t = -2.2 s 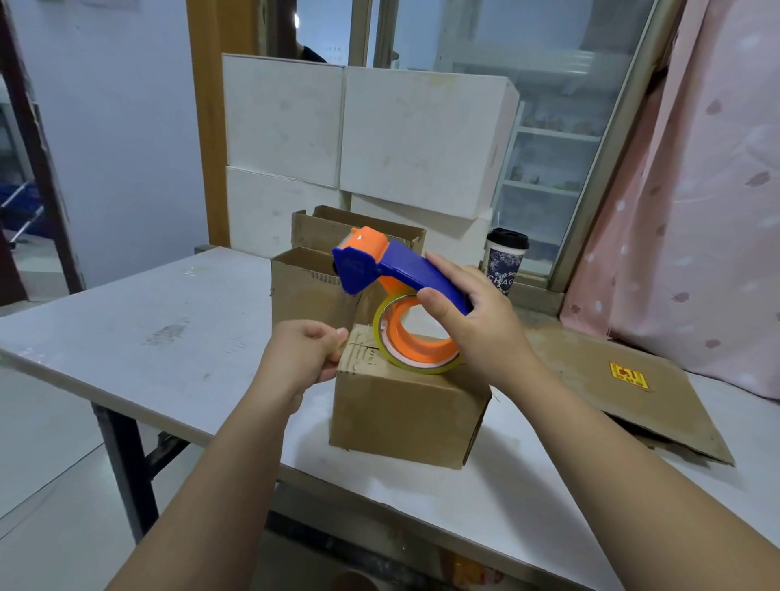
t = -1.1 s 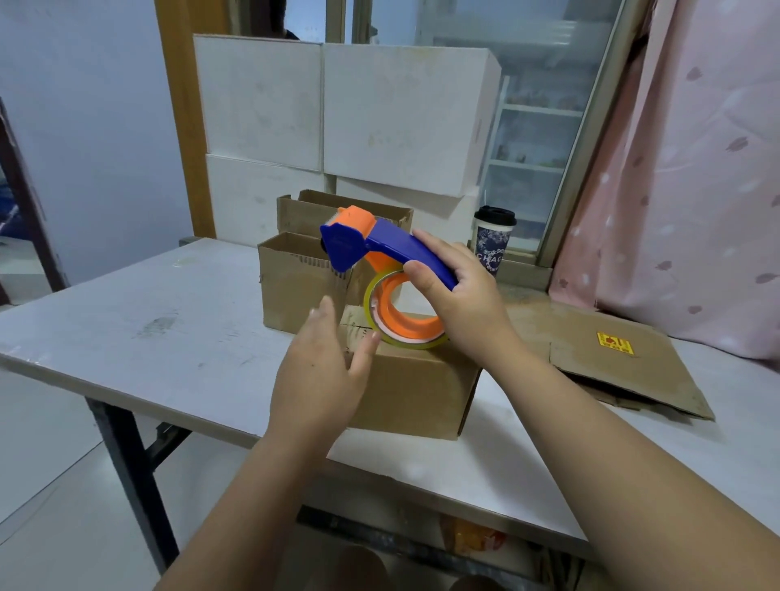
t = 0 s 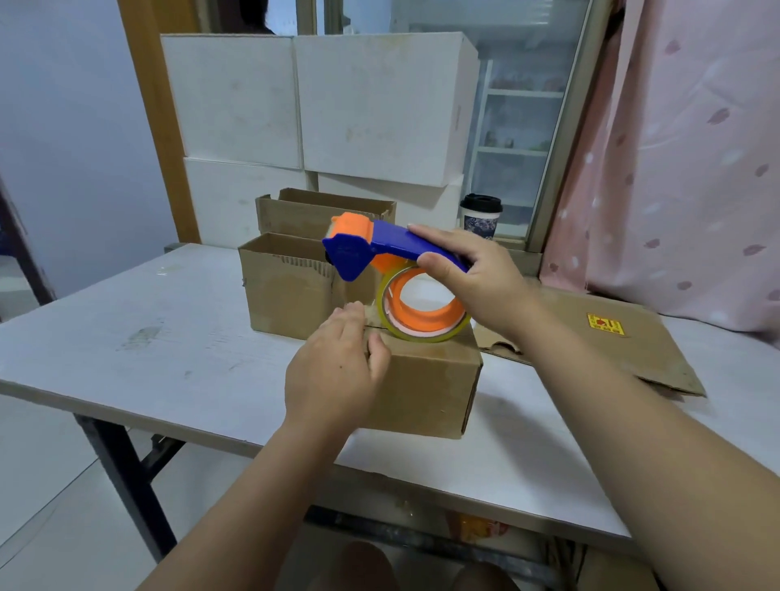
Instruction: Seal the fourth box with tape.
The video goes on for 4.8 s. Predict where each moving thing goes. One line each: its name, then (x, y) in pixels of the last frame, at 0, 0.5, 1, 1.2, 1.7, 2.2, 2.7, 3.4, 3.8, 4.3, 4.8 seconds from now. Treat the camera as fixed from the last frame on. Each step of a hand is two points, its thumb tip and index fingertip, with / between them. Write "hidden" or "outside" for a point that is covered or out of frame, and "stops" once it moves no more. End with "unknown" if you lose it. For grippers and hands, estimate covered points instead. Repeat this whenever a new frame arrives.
blue and orange tape dispenser: (401, 268) (407, 261) (436, 270) (442, 263) (445, 275) (477, 266) (498, 281) (538, 333) (520, 347) (517, 346) (534, 338)
small closed cardboard box: (409, 375) (412, 376) (413, 375) (414, 374) (410, 374) (416, 373) (418, 375) (416, 374) (430, 375) (412, 365) (409, 365)
left hand: (367, 326)/(357, 296) (368, 324)/(361, 292) (373, 323)/(364, 291) (374, 322)/(364, 291) (371, 324)/(364, 296) (376, 323)/(370, 296) (378, 324)/(374, 296) (376, 325)/(375, 301) (428, 325)/(409, 299) (504, 369)/(454, 304) (491, 365)/(441, 327)
right hand: (418, 252)/(405, 222) (429, 250)/(430, 218) (452, 248)/(445, 221) (469, 251)/(462, 218) (458, 253)/(447, 227) (500, 246)/(499, 222) (517, 258)/(507, 232) (567, 318)/(559, 295) (551, 346)/(542, 318) (542, 343)/(528, 318) (561, 323)/(538, 285)

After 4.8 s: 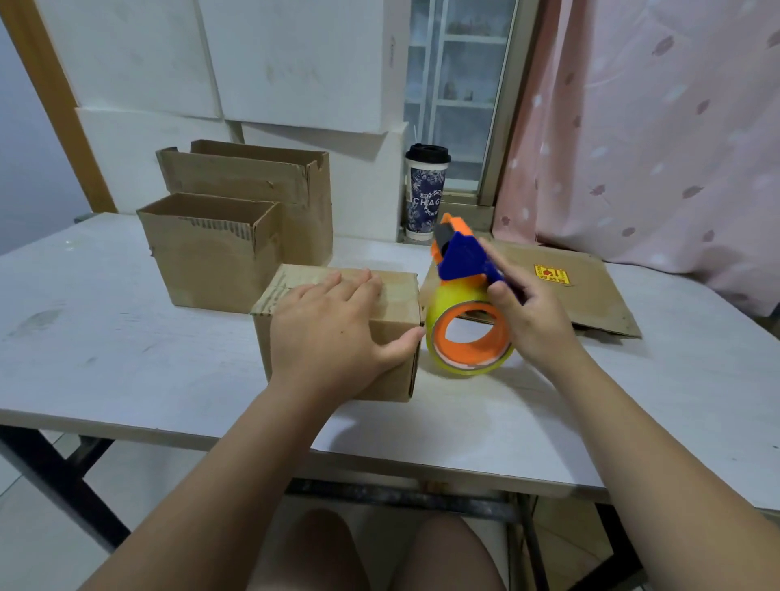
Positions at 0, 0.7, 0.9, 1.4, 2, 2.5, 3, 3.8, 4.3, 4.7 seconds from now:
blue and orange tape dispenser: (468, 292) (498, 320) (489, 329) (477, 312) (474, 287) (465, 304) (476, 364) (496, 407) (512, 396) (506, 324)
small closed cardboard box: (340, 331) (322, 327) (313, 330) (302, 326) (302, 324) (305, 315) (303, 314) (314, 321) (317, 318) (363, 299)
left hand: (421, 325)/(374, 288) (401, 324)/(363, 276) (392, 323)/(355, 280) (422, 354)/(416, 245) (401, 324)/(395, 278) (416, 358)/(393, 307) (415, 372)/(416, 289) (391, 309)/(406, 289) (388, 302)/(401, 284) (370, 318)/(407, 263)
right hand: (491, 274)/(474, 236) (498, 322)/(494, 263) (486, 332)/(477, 271) (431, 303)/(416, 278) (389, 290)/(419, 272) (394, 304)/(451, 291) (436, 323)/(455, 359) (463, 354)/(456, 393) (482, 343)/(466, 374) (496, 258)/(485, 289)

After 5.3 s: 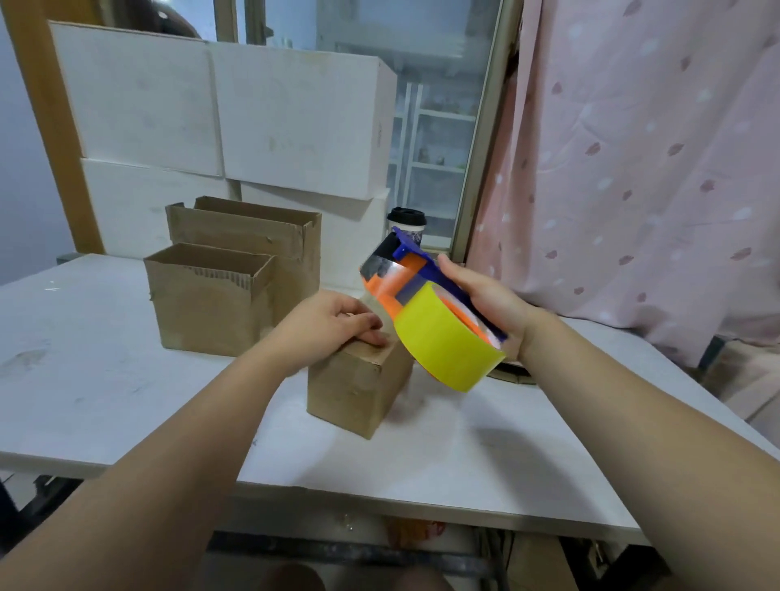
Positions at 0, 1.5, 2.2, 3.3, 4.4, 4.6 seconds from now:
blue and orange tape dispenser: (430, 310) (411, 286) (405, 286) (386, 284) (334, 288) (333, 286)
small closed cardboard box: (361, 369) (307, 340) stops
left hand: (377, 313)/(384, 329) (384, 317)/(371, 294) (383, 288)/(374, 282) (338, 320)/(325, 265) (296, 328)/(284, 305) (294, 331)/(286, 310)
right hand: (438, 258)/(412, 290) (407, 238)/(389, 233) (404, 237)/(381, 235) (375, 235)/(356, 242) (300, 245)/(296, 250) (298, 237)/(298, 254)

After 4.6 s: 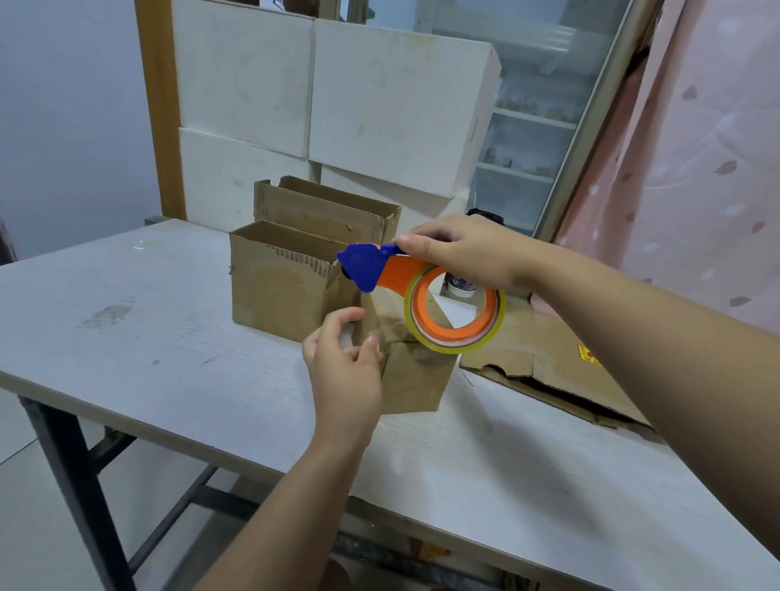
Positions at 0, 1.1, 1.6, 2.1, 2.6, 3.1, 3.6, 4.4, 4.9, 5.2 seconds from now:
blue and orange tape dispenser: (423, 289) (414, 279) (412, 283) (414, 282) (409, 289) (426, 283) (424, 275) (405, 301) (436, 309) (445, 310)
small closed cardboard box: (402, 356) (402, 356) (402, 356) (400, 335) (414, 344) (420, 352) (426, 340) (415, 371) stops
left hand: (371, 330)/(367, 306) (379, 334)/(370, 323) (407, 391)/(386, 322) (419, 347)/(396, 323) (401, 341)/(397, 330) (409, 334)/(403, 331) (419, 332)/(411, 319) (390, 366)/(381, 343) stops
right hand: (397, 232)/(388, 248) (396, 243)/(378, 234) (387, 244)/(376, 237) (392, 246)/(380, 234) (390, 281)/(377, 240) (409, 258)/(401, 230) (403, 235)/(402, 227) (383, 270)/(371, 245) (415, 290)/(392, 252) (430, 292)/(401, 250)

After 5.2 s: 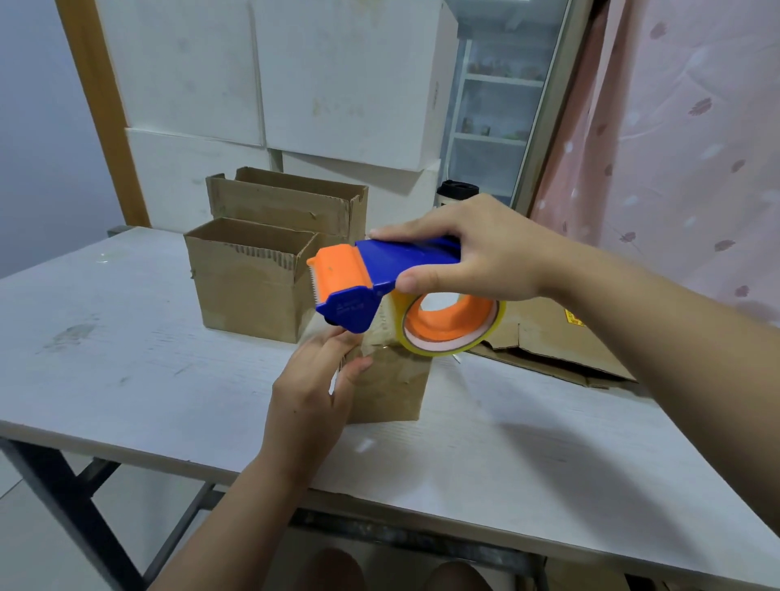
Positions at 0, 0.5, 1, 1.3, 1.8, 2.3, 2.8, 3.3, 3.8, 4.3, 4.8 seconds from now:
blue and orange tape dispenser: (408, 292) (445, 282) (461, 294) (466, 305) (469, 330) (467, 341) (470, 345) (480, 333) (518, 347) (526, 377) (510, 381)
small closed cardboard box: (383, 362) (383, 350) (385, 349) (386, 351) (386, 348) (387, 346) (383, 345) (384, 345) (387, 344) (385, 344) (383, 340)
left hand: (364, 352)/(354, 332) (363, 356)/(355, 326) (362, 354)/(354, 330) (360, 354)/(355, 330) (363, 355)/(358, 330) (404, 367)/(373, 334) (412, 386)/(402, 343) (415, 350)/(415, 335) (414, 352)/(408, 331) (406, 349)/(403, 324) (413, 372)/(408, 333)
right hand: (385, 275)/(356, 234) (460, 265)/(436, 223) (461, 275)/(436, 226) (467, 297)/(443, 242) (493, 308)/(464, 269) (476, 314)/(464, 277) (476, 325)/(461, 281) (483, 344)/(488, 270) (514, 364)/(521, 290) (512, 393)/(506, 312) (494, 376)/(480, 322)

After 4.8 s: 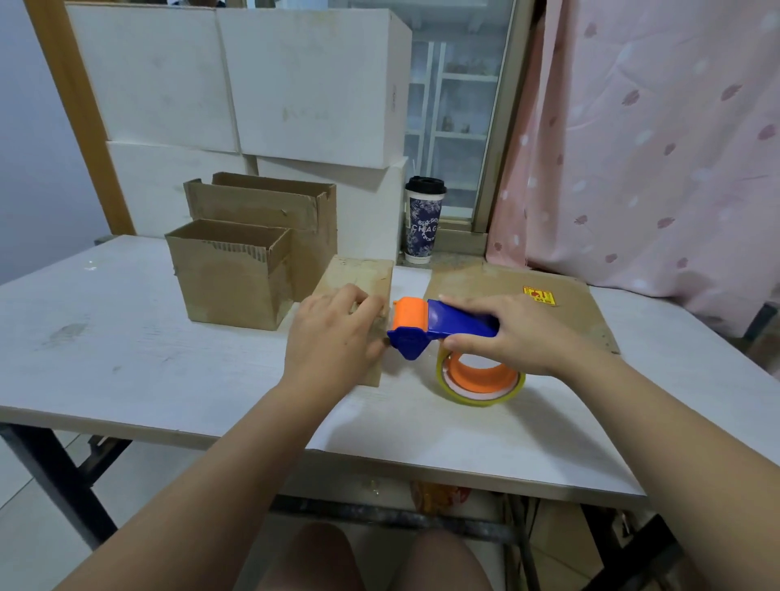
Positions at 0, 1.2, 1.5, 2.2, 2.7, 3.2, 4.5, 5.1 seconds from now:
blue and orange tape dispenser: (458, 344) (459, 323) (464, 329) (465, 344) (465, 383) (470, 380) (473, 364) (478, 364)
left hand: (378, 344)/(371, 310) (386, 328)/(389, 308) (387, 335)/(391, 320) (398, 375)/(390, 358) (402, 362)/(398, 340) (408, 333)/(399, 338) (362, 315)/(386, 262) (365, 308)/(375, 274)
right hand: (443, 340)/(433, 295) (419, 312)/(417, 290) (424, 306)/(442, 313) (422, 334)/(460, 340) (458, 345)/(449, 380) (457, 336)/(440, 363) (459, 318)/(476, 348) (399, 364)/(398, 299)

